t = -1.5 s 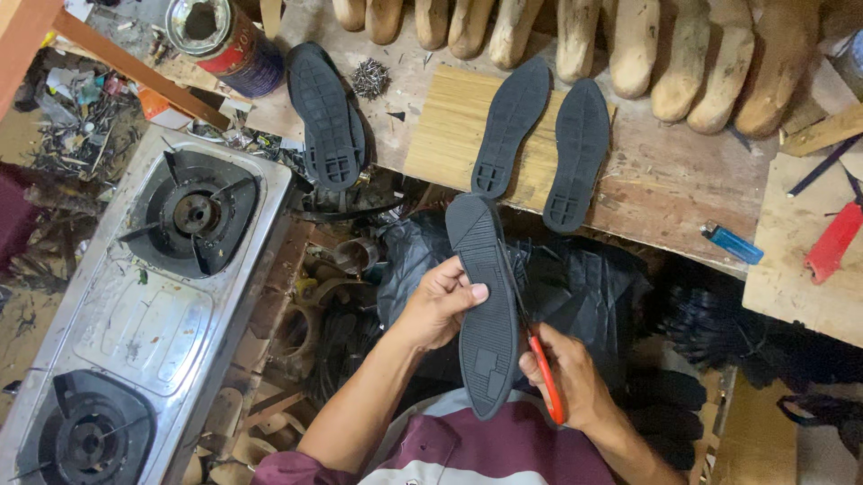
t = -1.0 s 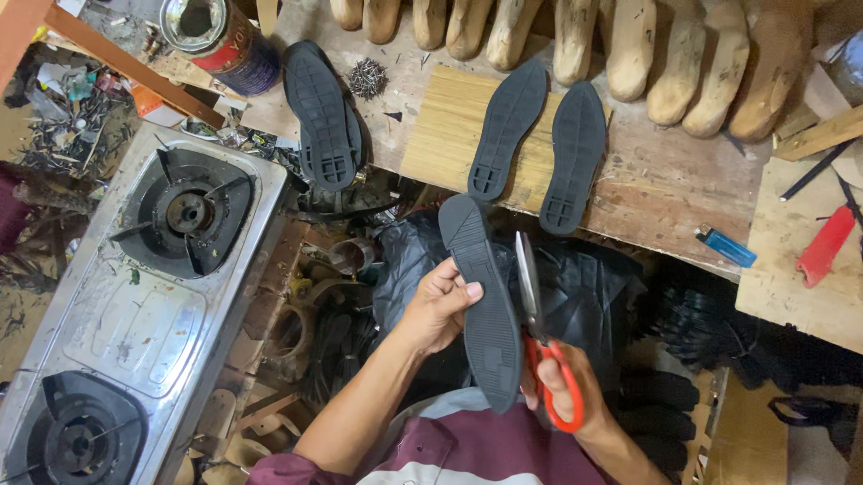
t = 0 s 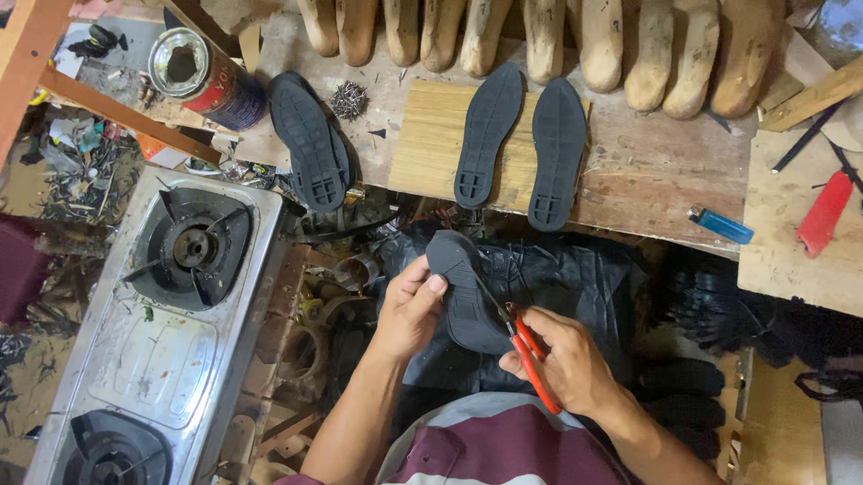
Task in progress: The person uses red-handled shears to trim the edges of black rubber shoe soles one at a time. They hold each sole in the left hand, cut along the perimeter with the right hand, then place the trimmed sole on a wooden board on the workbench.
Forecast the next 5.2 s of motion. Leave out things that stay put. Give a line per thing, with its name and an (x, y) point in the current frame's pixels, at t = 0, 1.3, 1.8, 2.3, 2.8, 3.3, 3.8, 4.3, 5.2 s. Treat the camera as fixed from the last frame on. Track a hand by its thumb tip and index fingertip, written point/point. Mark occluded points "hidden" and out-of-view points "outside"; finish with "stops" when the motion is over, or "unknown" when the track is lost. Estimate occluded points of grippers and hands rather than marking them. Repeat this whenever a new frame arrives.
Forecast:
red-handled shears: (515, 327) (551, 344) (541, 339) (560, 350) (561, 349) (543, 352) (531, 342) (533, 340) (571, 335)
black rubber shoe sole: (467, 294) (453, 311) (463, 314) (456, 325) (458, 333) (479, 140) (488, 130) (486, 125) (487, 134)
left hand: (438, 280)/(455, 256) (441, 309)/(457, 282) (452, 312)/(469, 287) (449, 323)/(464, 298) (449, 330)/(464, 305) (429, 201)/(430, 178) (486, 208)/(475, 168) (494, 191)/(483, 160) (509, 258)/(515, 239)
right hand: (500, 361)/(512, 326) (537, 391)/(561, 341) (527, 388)/(553, 342) (564, 397)/(579, 356) (567, 399)/(572, 354) (533, 363)/(559, 355) (522, 359)/(538, 336) (520, 359)/(545, 343) (546, 346)/(559, 331)

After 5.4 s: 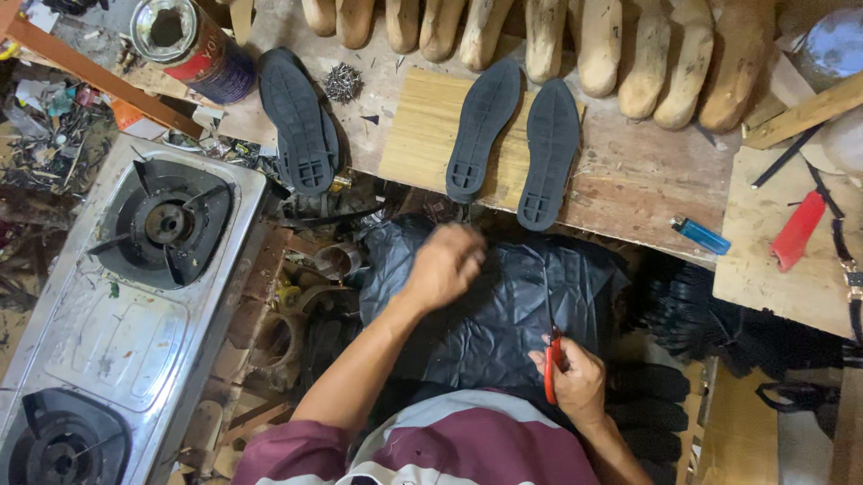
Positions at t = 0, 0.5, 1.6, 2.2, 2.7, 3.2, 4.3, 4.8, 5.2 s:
red-handled shears: (552, 339) (551, 337) (522, 345) (500, 336) (515, 358) (527, 365) (521, 368) (514, 372) (524, 370)
black rubber shoe sole: (295, 123) (295, 123) (418, 259) (419, 270) (403, 261) (414, 263) (424, 272) (440, 277) (456, 285)
left hand: (479, 257)/(485, 242) (389, 196)/(381, 176) (419, 283)/(426, 236) (436, 293)/(433, 260) (429, 302)/(422, 259) (421, 290)/(420, 264) (438, 306)/(441, 283) (431, 296)/(438, 269) (459, 301)/(463, 277)
right hand: (528, 348)/(545, 333) (532, 346)/(543, 335) (507, 370)/(519, 350) (475, 368)/(505, 322) (499, 395)/(524, 363) (510, 403)/(535, 371) (506, 405)/(530, 375) (507, 395)/(520, 383) (507, 395)/(521, 383)

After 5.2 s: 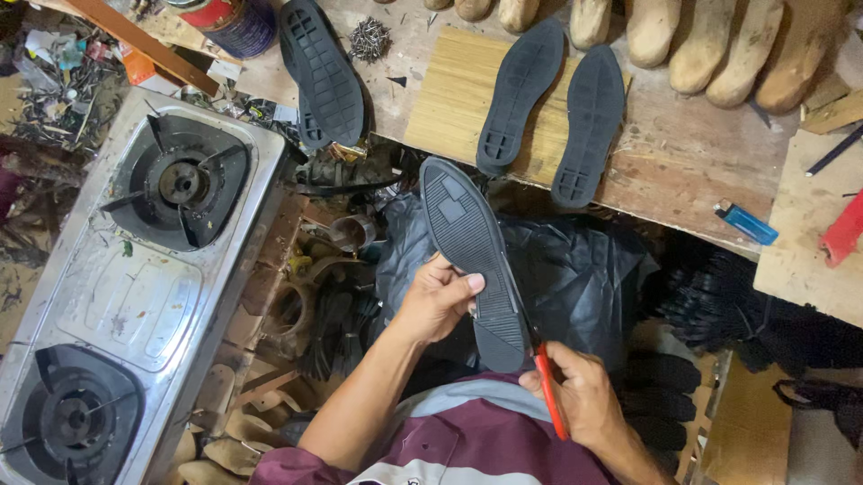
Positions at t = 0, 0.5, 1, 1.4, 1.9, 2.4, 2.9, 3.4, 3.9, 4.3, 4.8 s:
red-handled shears: (539, 353) (547, 352) (548, 345) (536, 343) (527, 335) (526, 337) (533, 337) (527, 328) (534, 326) (540, 331) (545, 333)
black rubber shoe sole: (477, 263) (493, 273) (492, 275) (460, 254) (483, 291) (483, 298) (480, 293) (479, 298) (474, 295) (469, 298) (473, 303)
left hand: (479, 280)/(484, 256) (495, 289)/(496, 271) (492, 288)/(494, 271) (450, 258)/(444, 224) (477, 295)/(477, 262) (473, 304)/(477, 270) (471, 302)/(476, 266) (460, 286)/(467, 268) (463, 291)/(473, 276) (456, 296)/(469, 276) (460, 302)/(475, 285)
right hand: (521, 377)/(535, 366) (538, 374)/(538, 365) (547, 359)/(538, 374) (524, 374)/(525, 355) (509, 356)/(527, 341) (500, 363)/(533, 338) (514, 363)/(543, 348) (504, 360)/(538, 332) (512, 360)/(541, 324) (517, 371)/(549, 331) (525, 377)/(555, 325)

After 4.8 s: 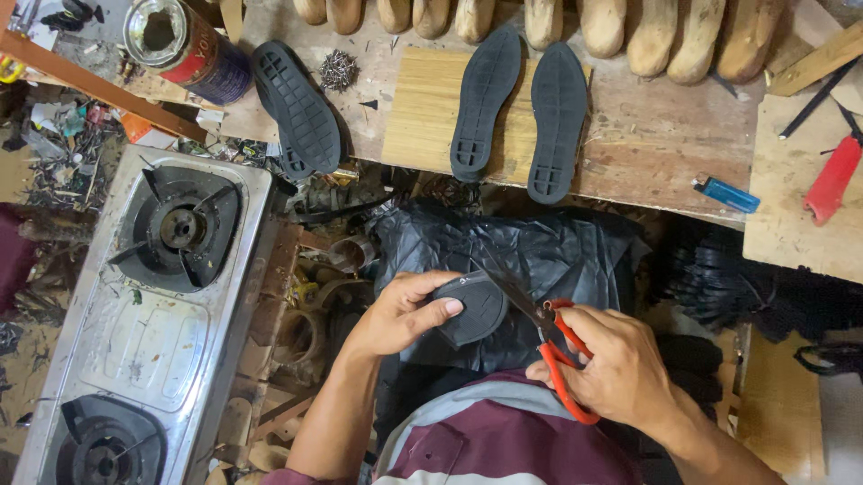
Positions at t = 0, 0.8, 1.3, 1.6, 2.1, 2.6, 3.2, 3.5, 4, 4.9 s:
red-handled shears: (543, 327) (563, 345) (559, 346) (541, 327) (547, 339) (549, 341) (535, 350) (538, 339) (533, 349) (519, 312)
black rubber shoe sole: (471, 307) (455, 305) (443, 275) (426, 251) (427, 256) (438, 270) (465, 283) (466, 287) (459, 291) (478, 298)
left hand: (457, 307)/(471, 289) (442, 307)/(456, 276) (445, 293)/(447, 275) (432, 276)/(419, 244) (431, 281)/(415, 247) (444, 297)/(439, 261) (435, 275)/(432, 242) (459, 284)/(449, 243) (450, 285)/(442, 250) (462, 296)/(474, 273)
right hand: (530, 373)/(552, 318) (560, 396)/(586, 352) (549, 377)/(571, 363) (531, 361)/(549, 324) (532, 374)/(556, 343) (537, 380)/(562, 351) (521, 364)/(547, 361) (520, 363)/(546, 358) (520, 378)/(542, 352) (500, 350)/(529, 312)

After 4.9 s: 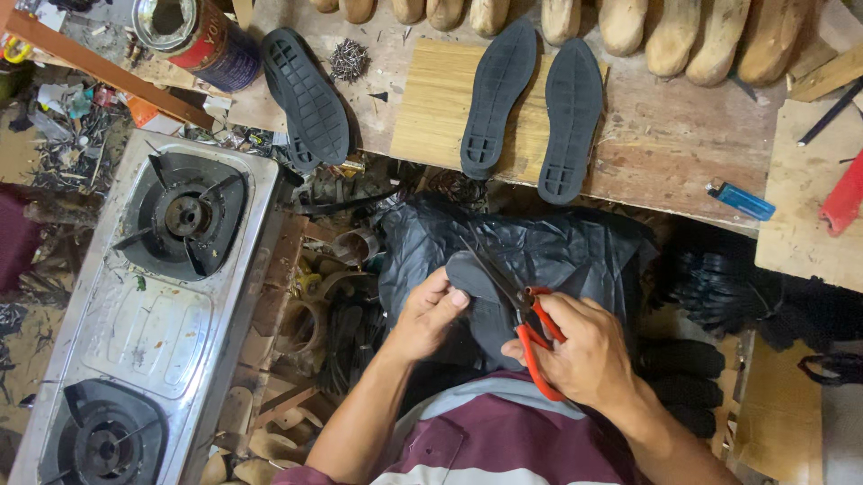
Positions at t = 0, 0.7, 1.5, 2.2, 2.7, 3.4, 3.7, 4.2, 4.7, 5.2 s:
red-handled shears: (523, 313) (560, 344) (556, 313) (556, 326) (564, 325) (581, 319) (576, 313) (548, 332) (567, 283) (531, 325)
black rubber shoe sole: (481, 296) (450, 301) (462, 277) (571, 119) stops
black rubber shoe sole: (307, 97) (307, 97) (307, 97) (307, 97) (307, 97) (306, 92) (301, 87) (511, 348) (444, 244) (404, 235)
left hand: (465, 294)/(478, 271) (430, 302)/(450, 277) (451, 258)/(453, 242) (537, 207)/(548, 176) (567, 205)/(564, 176) (375, 147)/(343, 106) (331, 129)/(322, 120) (493, 286)/(498, 284) (466, 276)/(464, 254) (423, 255)/(411, 228)
right hand: (503, 350)/(533, 313) (555, 390)/(578, 346) (540, 338)/(561, 325) (540, 335)/(557, 338) (545, 331)/(558, 329) (557, 323)/(571, 311) (555, 324)/(563, 311) (518, 352)/(534, 315) (536, 311)/(550, 282) (512, 361)/(534, 318)

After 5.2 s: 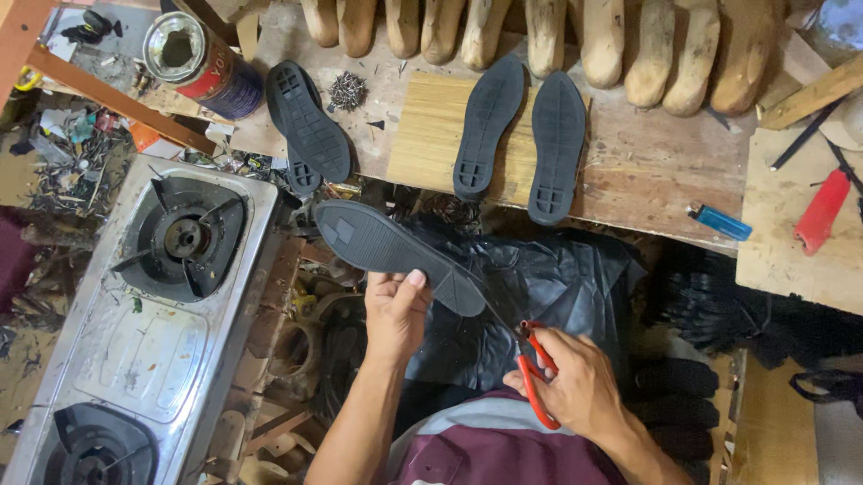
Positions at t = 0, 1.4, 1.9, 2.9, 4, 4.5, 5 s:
red-handled shears: (525, 344) (527, 366) (534, 372) (527, 371) (516, 369) (512, 369) (514, 355)
black rubber shoe sole: (399, 256) (387, 259) (385, 256) (428, 277) (448, 294) (447, 299) (455, 304)
left hand: (418, 275)/(407, 249) (411, 281)/(397, 257) (408, 280)/(395, 255) (448, 301)/(439, 275) (452, 301)/(451, 283) (453, 301)/(453, 282) (462, 308)/(461, 295)
right hand: (507, 380)/(527, 337) (517, 398)/(535, 379) (527, 413)/(541, 383) (521, 404)/(531, 382) (502, 388)/(514, 372) (496, 393)/(512, 377) (495, 383)/(521, 353)

